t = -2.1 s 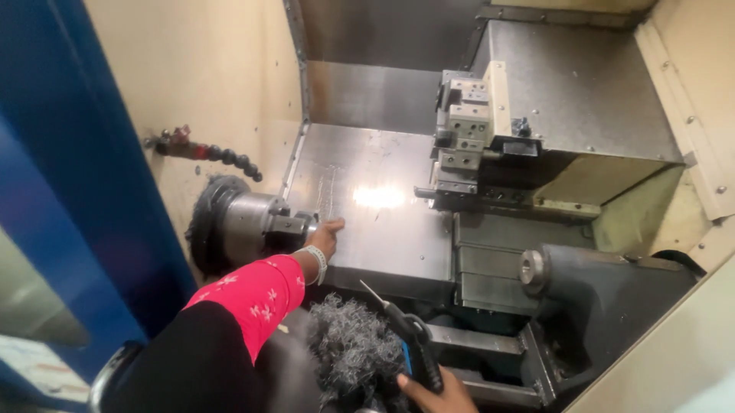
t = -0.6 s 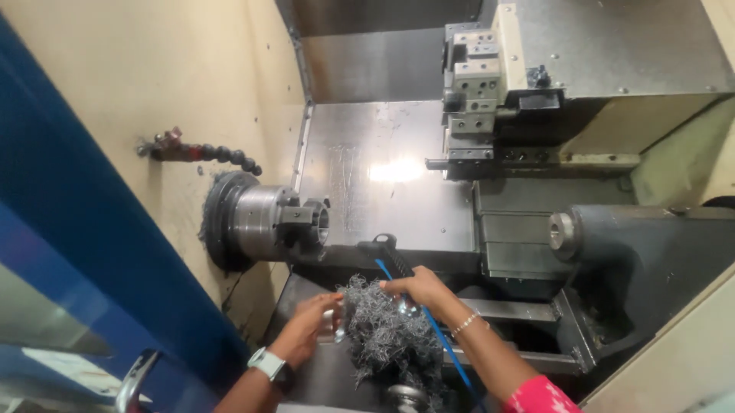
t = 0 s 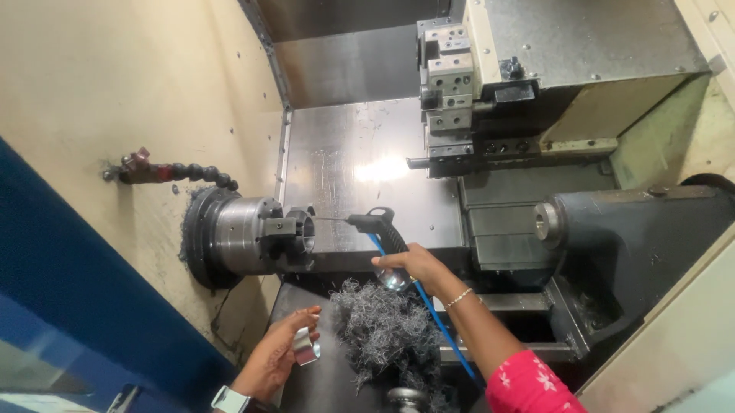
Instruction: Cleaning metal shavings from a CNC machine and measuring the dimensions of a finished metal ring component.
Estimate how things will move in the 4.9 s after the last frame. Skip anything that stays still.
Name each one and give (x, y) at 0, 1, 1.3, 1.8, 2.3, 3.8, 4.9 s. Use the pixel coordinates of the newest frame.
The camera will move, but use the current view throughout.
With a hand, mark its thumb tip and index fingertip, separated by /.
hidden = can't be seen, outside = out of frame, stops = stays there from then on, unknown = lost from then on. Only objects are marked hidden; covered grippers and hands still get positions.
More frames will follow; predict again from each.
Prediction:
black air blow gun with blue hose: (382, 231) (373, 244) (382, 232) (347, 316) (317, 372) (132, 365) (91, 396)
shiny machined metal ring: (305, 345) (318, 344) (320, 346) hidden hidden (188, 367) (170, 375)
metal ring blank: (394, 276) (392, 290) (395, 276) (381, 277) (367, 278) (343, 211) (327, 223)
left hand: (313, 319)/(318, 312) (331, 317)/(338, 312) (332, 320)/(339, 313) (371, 314)/(375, 312) outside/(322, 408) outside/(197, 369) outside/(141, 399)
right hand: (377, 265)/(387, 275) (369, 279)/(379, 283) (375, 266)/(387, 272) (363, 352)/(365, 317) (369, 268)/(371, 253) (340, 214)/(343, 216) (325, 231)/(331, 217)

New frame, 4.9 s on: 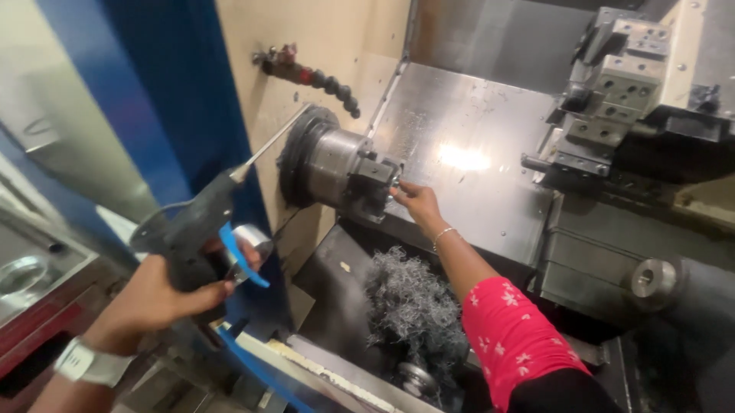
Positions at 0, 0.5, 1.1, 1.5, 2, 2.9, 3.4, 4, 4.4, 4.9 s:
black air blow gun with blue hose: (193, 235) (182, 238) (193, 237) (259, 226) (312, 281) (423, 339) (433, 387) outside outside outside
shiny machined metal ring: (249, 247) (251, 246) (251, 241) (304, 236) hidden hidden hidden hidden outside outside
metal ring blank: (395, 184) (398, 180) (395, 176) (414, 174) hidden hidden hidden hidden hidden hidden
blue sliding machine door with window: (115, 149) (115, 149) (115, 149) (138, 68) (48, 56) (184, 308) outside outside stops
left hand: (227, 289)/(224, 255) (225, 290)/(220, 255) (233, 290)/(238, 259) (284, 280)/(299, 254) (319, 338)/(340, 296) outside/(440, 376) outside outside outside outside
right hand: (391, 190)/(399, 180) (393, 189)/(403, 179) (388, 186)/(397, 176) (407, 183)/(418, 172) (447, 272)/(446, 263) outside outside outside outside outside

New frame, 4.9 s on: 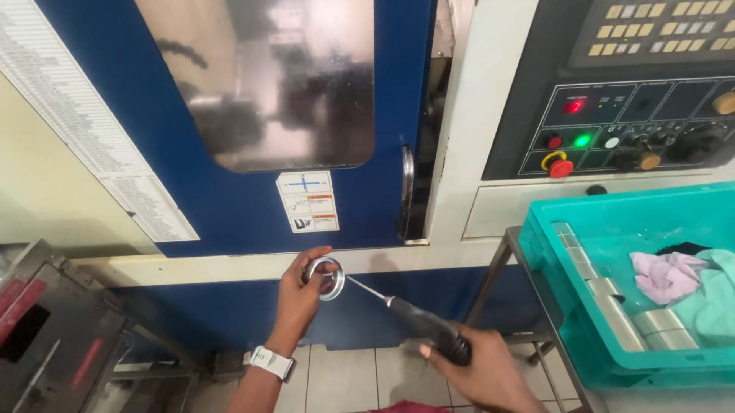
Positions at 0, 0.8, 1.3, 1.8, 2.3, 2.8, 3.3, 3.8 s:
black air blow gun with blue hose: (431, 329) (419, 327) (417, 335) (408, 339) (410, 331) (428, 327) (586, 225) hidden
shiny machined metal ring: (325, 278) (312, 290) (296, 290) (293, 306) (293, 312) (311, 312) (290, 349) outside
left hand: (320, 271)/(329, 250) (306, 284)/(318, 264) (294, 292)/(297, 265) (292, 296)/(294, 280) (298, 296)/(299, 284) (310, 301)/(317, 285) (287, 345)/(287, 328) outside/(155, 399)
right hand: (422, 358)/(433, 339) (413, 359)/(425, 343) (410, 359)/(422, 342) (401, 357)/(417, 349) (408, 349)/(427, 349) (430, 353)/(449, 355) (530, 243)/(586, 234) (451, 255)/(449, 230)

